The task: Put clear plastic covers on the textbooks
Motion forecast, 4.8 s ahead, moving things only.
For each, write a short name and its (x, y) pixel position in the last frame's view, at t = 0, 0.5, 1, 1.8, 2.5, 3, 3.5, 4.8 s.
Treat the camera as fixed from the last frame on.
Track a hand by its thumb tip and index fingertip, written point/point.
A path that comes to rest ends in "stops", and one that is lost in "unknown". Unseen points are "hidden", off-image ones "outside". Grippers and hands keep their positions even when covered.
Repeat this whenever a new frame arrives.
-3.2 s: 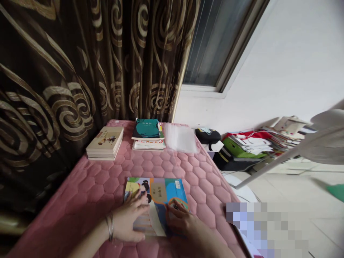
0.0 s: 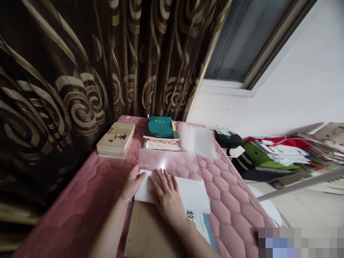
left hand: (149, 173)/(147, 167) (148, 169)/(148, 167) (145, 168)/(145, 164) (145, 167)/(145, 167) (144, 166)/(145, 167) (147, 170)/(145, 167) (147, 168)/(144, 169) (145, 166)/(144, 168)
right hand: (155, 191)/(150, 178) (157, 189)/(153, 180) (193, 174)/(200, 162) (197, 174)/(201, 173) (201, 176)/(204, 184) (199, 175)/(202, 181) (200, 174)/(203, 179) (204, 174)/(203, 168)

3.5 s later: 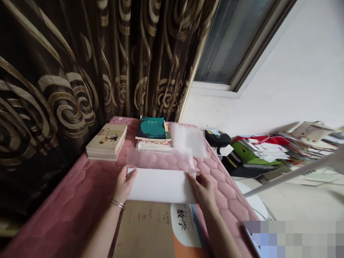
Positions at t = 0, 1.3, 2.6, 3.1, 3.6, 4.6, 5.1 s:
right hand: (189, 173)/(192, 178) (192, 173)/(192, 168) (190, 175)/(191, 176) (187, 175)/(186, 177) (188, 174)/(187, 177) (189, 173)/(187, 174) (190, 173)/(187, 174)

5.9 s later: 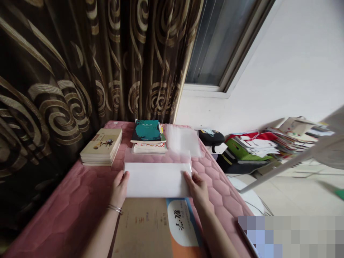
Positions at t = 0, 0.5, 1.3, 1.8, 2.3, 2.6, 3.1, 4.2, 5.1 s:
right hand: (185, 172)/(185, 178) (185, 173)/(183, 175) (185, 173)/(182, 172) (184, 174)/(182, 172) (185, 174)/(183, 175) (185, 174)/(183, 178) (186, 174)/(183, 173) (186, 174)/(184, 177) (186, 174)/(184, 177)

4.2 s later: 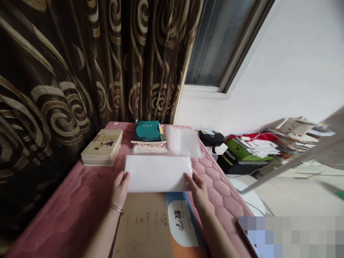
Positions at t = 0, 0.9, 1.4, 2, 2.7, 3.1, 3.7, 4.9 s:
left hand: (130, 172)/(130, 178) (130, 173)/(131, 176) (131, 173)/(132, 176) (130, 173)/(132, 174) (132, 173)/(133, 171) (132, 173)/(133, 172) (129, 172)/(132, 174) (132, 176)/(132, 169)
right hand: (186, 174)/(184, 177) (186, 175)/(184, 178) (185, 175)/(183, 176) (186, 175)/(183, 173) (185, 174)/(184, 177) (185, 175)/(183, 177) (185, 175)/(183, 173) (176, 169)/(178, 163)

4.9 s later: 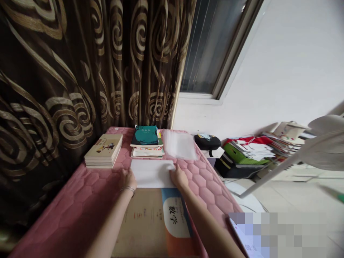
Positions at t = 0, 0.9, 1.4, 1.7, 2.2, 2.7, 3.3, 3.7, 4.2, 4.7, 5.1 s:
left hand: (132, 176)/(132, 171) (152, 178)/(152, 168) (143, 175)/(142, 168) (158, 170)/(156, 162) (149, 171)/(151, 162) (139, 168)/(137, 161) (156, 170)/(153, 162) (148, 171)/(148, 162) (144, 168)/(139, 160) (157, 170)/(155, 161) (150, 170)/(150, 161)
right hand: (172, 171)/(174, 165) (155, 176)/(157, 168) (163, 178)/(165, 169) (163, 178)/(165, 169) (143, 168)/(146, 160) (163, 167)/(168, 160) (162, 167)/(168, 161) (146, 167)/(148, 160) (163, 166)/(168, 161) (163, 167)/(168, 161) (149, 167)/(152, 160)

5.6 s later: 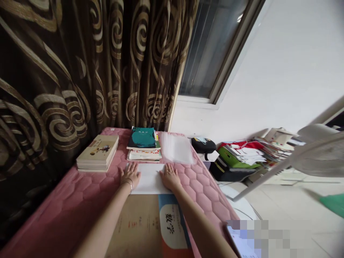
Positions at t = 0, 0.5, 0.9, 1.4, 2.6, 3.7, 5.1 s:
left hand: (139, 172)/(138, 164) (127, 183)/(126, 176) (126, 185)/(127, 177) (127, 186)/(127, 178) (126, 186)/(127, 178) (169, 188)/(168, 177) (172, 188)/(169, 177)
right hand: (161, 171)/(166, 164) (158, 171)/(163, 165) (126, 171)/(134, 168) (125, 173)/(132, 172) (126, 167)/(132, 168) (175, 176)/(174, 178) (170, 172)/(174, 173)

